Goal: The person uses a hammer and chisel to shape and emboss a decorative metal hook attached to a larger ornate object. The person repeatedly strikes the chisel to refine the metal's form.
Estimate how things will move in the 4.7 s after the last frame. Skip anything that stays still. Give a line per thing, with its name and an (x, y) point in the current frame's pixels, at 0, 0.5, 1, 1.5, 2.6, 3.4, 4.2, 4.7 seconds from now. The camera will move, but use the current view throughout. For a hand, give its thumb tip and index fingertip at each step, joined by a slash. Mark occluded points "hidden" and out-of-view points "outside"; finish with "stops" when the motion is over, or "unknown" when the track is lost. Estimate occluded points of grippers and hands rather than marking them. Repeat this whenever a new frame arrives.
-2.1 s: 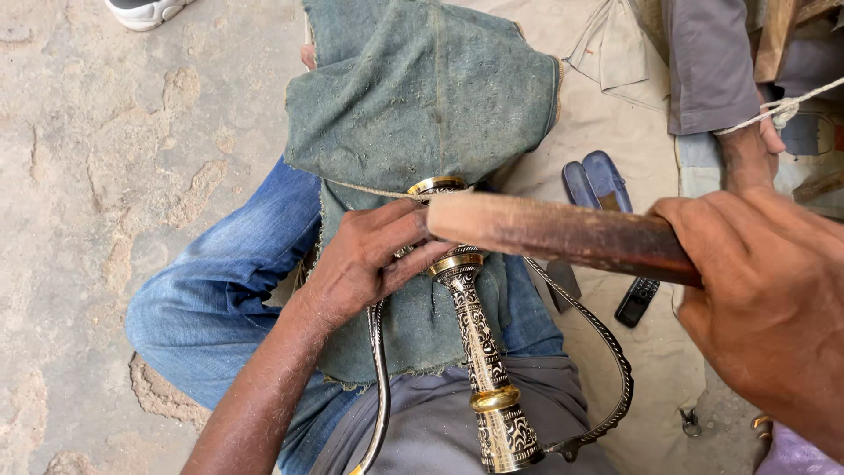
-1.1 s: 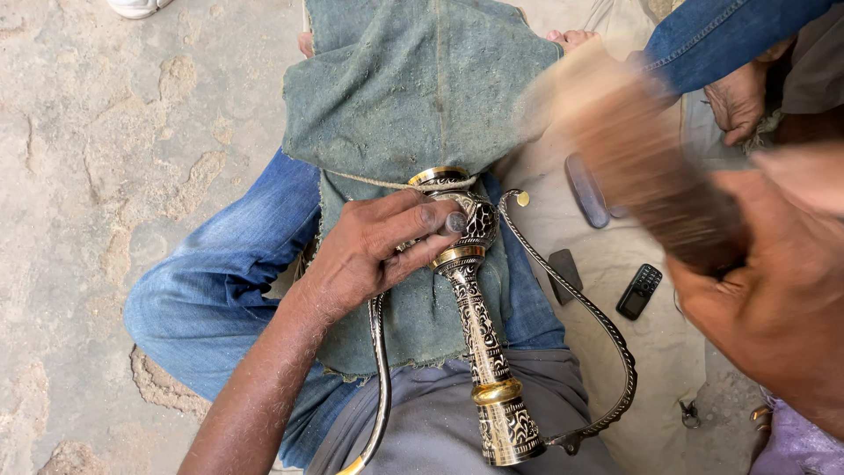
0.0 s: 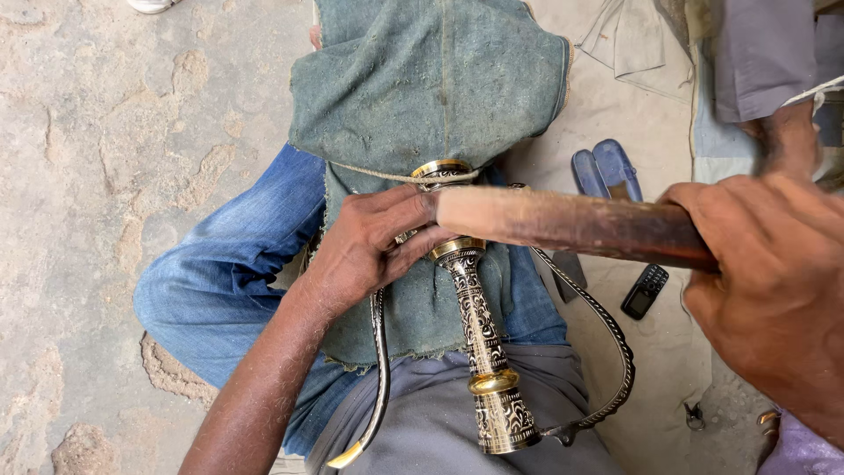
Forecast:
wooden mallet stick: (600, 227) (660, 150) (671, 88) (670, 165) (683, 179) (623, 218) (620, 232) (645, 222)
small steel chisel: (435, 188) (433, 181) (439, 189) (488, 170) (495, 193) (504, 198) (502, 205) (511, 202)
left hand: (448, 239)/(454, 206) (447, 223)/(442, 173) (445, 223)/(435, 196) (489, 213)/(484, 175) (490, 223)/(496, 184) (492, 224)/(508, 181) (497, 224)/(512, 182) (500, 226)/(517, 185)
right hand: (688, 246)/(681, 198) (679, 229)/(689, 180) (684, 197)/(684, 155) (690, 234)/(703, 187) (684, 239)/(695, 195) (667, 253)/(679, 207) (671, 261)/(682, 228) (669, 246)/(685, 213)

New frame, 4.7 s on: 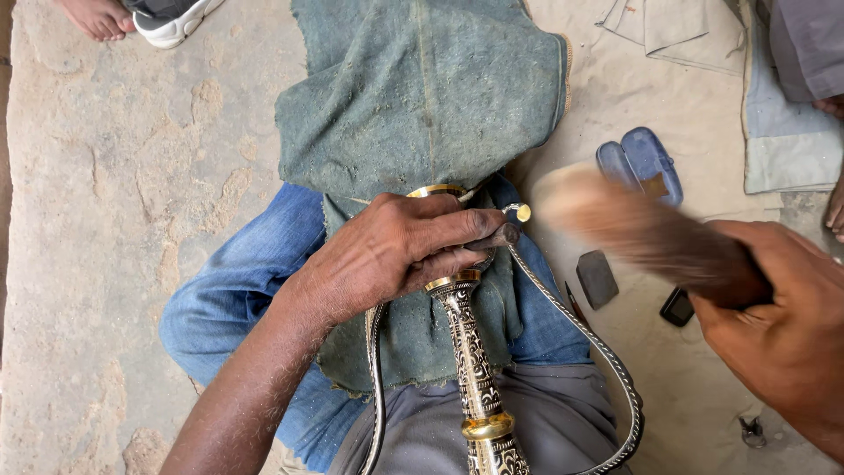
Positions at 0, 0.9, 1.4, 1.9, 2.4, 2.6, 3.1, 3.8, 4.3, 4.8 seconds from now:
wooden mallet stick: (662, 243) (774, 149) (657, 191) (551, 270) (550, 271) (550, 272) (549, 272) (550, 274) (604, 260) (691, 183)
small steel chisel: (493, 239) (491, 220) (485, 223) (356, 264) (401, 256) (411, 257) (421, 255) (434, 234) (477, 215) (475, 175)
left hand: (482, 266)/(500, 219) (485, 250)/(503, 200) (488, 254)/(501, 209) (392, 282)/(376, 268) (431, 288)/(418, 271) (436, 290)/(419, 281) (446, 286)/(431, 276) (458, 271)/(442, 257) (482, 257)/(481, 223) (486, 210)/(474, 169)
right hand: (691, 270)/(709, 233) (703, 236)/(718, 202) (708, 261)/(705, 213) (530, 310)/(534, 286) (530, 303)/(534, 283) (530, 303)/(534, 285) (530, 306)/(534, 286) (528, 304)/(530, 280) (580, 304)/(583, 261) (645, 283)/(650, 231)

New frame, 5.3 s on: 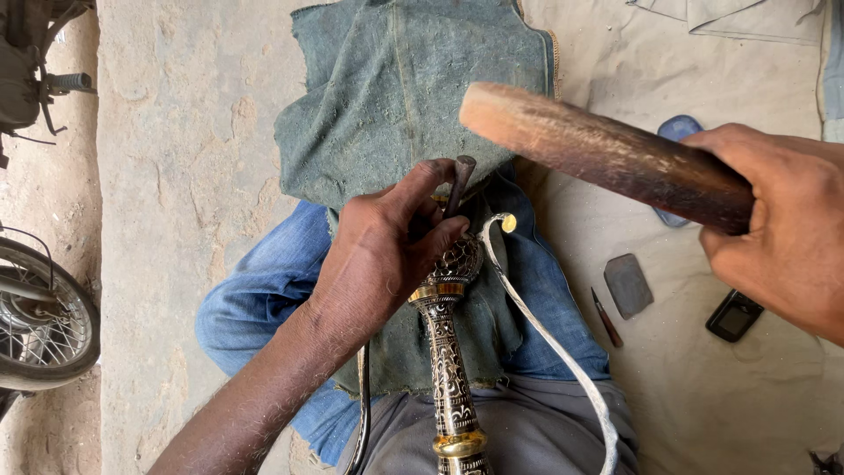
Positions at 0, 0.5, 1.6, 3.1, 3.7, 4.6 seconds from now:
wooden mallet stick: (626, 164) (623, 169) (622, 191) (690, 159) (710, 165) (622, 152)
small steel chisel: (456, 191) (457, 192) (466, 199) (474, 202) (465, 193) (441, 185)
left hand: (459, 231)/(453, 171) (456, 231)/(455, 173) (464, 237)/(469, 176) (472, 240)/(486, 180) (471, 223)/(482, 168) (449, 219)/(438, 162)
right hand: (717, 228)/(687, 172) (701, 222)/(675, 183) (685, 243)/(669, 202) (683, 258)/(676, 218) (711, 261)/(730, 270) (711, 186)/(669, 138)

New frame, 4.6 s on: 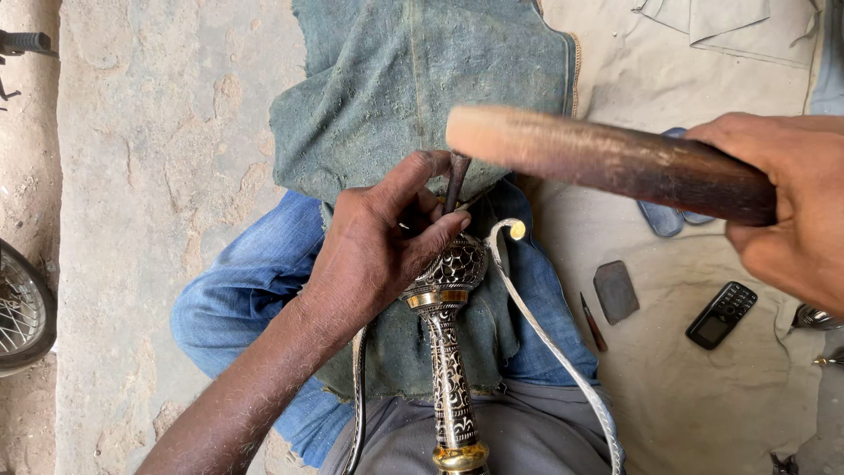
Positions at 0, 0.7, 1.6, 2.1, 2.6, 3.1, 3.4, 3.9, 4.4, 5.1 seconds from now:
wooden mallet stick: (633, 164) (636, 157) (805, 192) (770, 126) (699, 184) (801, 233) (628, 248) (596, 187) (560, 242) (548, 232)
small steel chisel: (454, 189) (458, 192) (442, 206) (456, 211) (424, 207) (431, 233) (450, 237) (445, 236) (446, 251) (455, 249)
left hand: (459, 224)/(452, 164) (460, 229)/(461, 168) (455, 248)/(447, 184) (460, 249)/(456, 192) (444, 243)/(424, 193) (455, 255)/(427, 226) (463, 265)/(446, 219) (462, 262)/(442, 215) (461, 268)/(454, 221) (460, 275)/(458, 238)
right hand: (718, 204)/(683, 153) (706, 217)/(678, 160) (745, 181)/(730, 166) (719, 252)/(721, 185) (675, 268)/(696, 212) (691, 305)/(708, 259) (674, 311)/(693, 250) (659, 287)/(685, 248) (640, 288)/(659, 248) (607, 281)/(644, 240)

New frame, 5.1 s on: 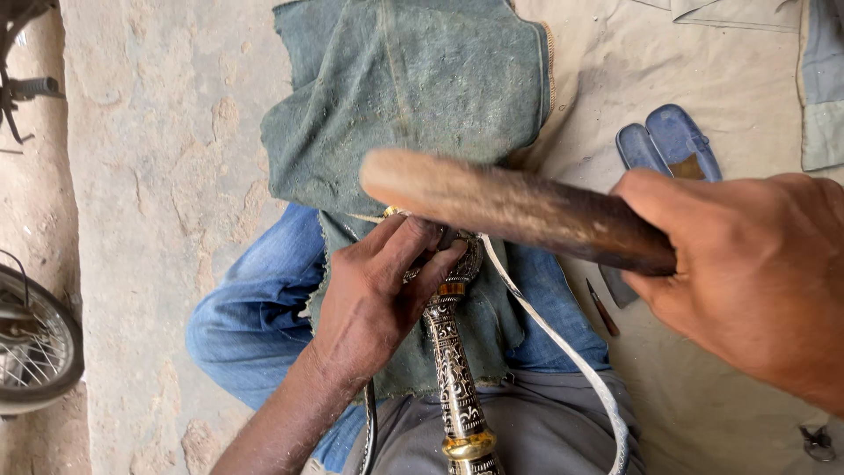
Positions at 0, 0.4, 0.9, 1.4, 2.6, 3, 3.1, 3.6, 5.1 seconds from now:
wooden mallet stick: (538, 214) (554, 190) (539, 209) (526, 208) (754, 177) (760, 166) (656, 241) (697, 214) (632, 183)
small steel chisel: (447, 237) (455, 225) (455, 236) (466, 235) (486, 213) (488, 219) (486, 223) (491, 225) (480, 188)
left hand: (455, 262)/(449, 226) (456, 260)/(452, 208) (458, 261)/(458, 225) (455, 261)/(461, 229) (483, 243)/(502, 188) (477, 249)/(498, 196) (480, 249)/(502, 192) (473, 252)/(500, 197) (479, 224)/(473, 183)
right hand: (601, 255)/(632, 211) (618, 268)/(632, 222) (603, 251)/(630, 210) (595, 275)/(622, 229) (685, 277)/(703, 238) (698, 279)/(714, 249) (690, 288)/(706, 248) (684, 286)/(694, 260) (669, 218)/(660, 176)

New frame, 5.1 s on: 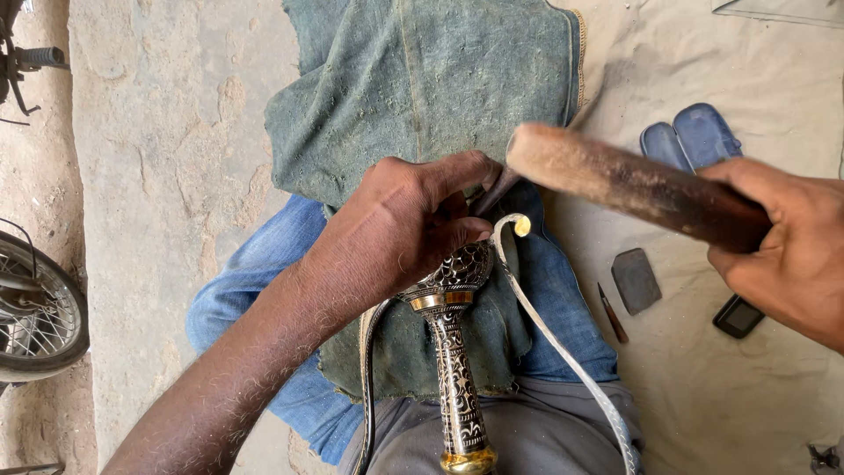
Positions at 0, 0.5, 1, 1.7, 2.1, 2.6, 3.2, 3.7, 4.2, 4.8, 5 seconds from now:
wooden mallet stick: (655, 193) (655, 177) (793, 208) (746, 155) (676, 189) (740, 179) (673, 209) (766, 204) (758, 216) (745, 234) (737, 218)
small steel chisel: (492, 195) (488, 192) (491, 182) (509, 191) (513, 196) (520, 200) (526, 208) (530, 214) (533, 217) (539, 212) (530, 204)
left hand: (489, 233)/(485, 189) (483, 235)/(476, 198) (489, 223)/(479, 179) (501, 230)/(501, 183) (504, 235)/(508, 189) (500, 236)/(521, 173) (508, 247)/(533, 194) (511, 249)/(549, 188) (518, 253)/(554, 191) (516, 244)/(544, 188) (511, 242)/(548, 180)
right hand: (692, 232)/(687, 187) (713, 228)/(706, 200) (691, 257)/(713, 214) (693, 256)/(696, 226) (677, 266)/(678, 226) (661, 275)/(674, 245) (650, 277)/(663, 239) (661, 286)/(679, 251) (665, 292)/(678, 265) (673, 296)/(697, 275) (659, 293)/(681, 262)

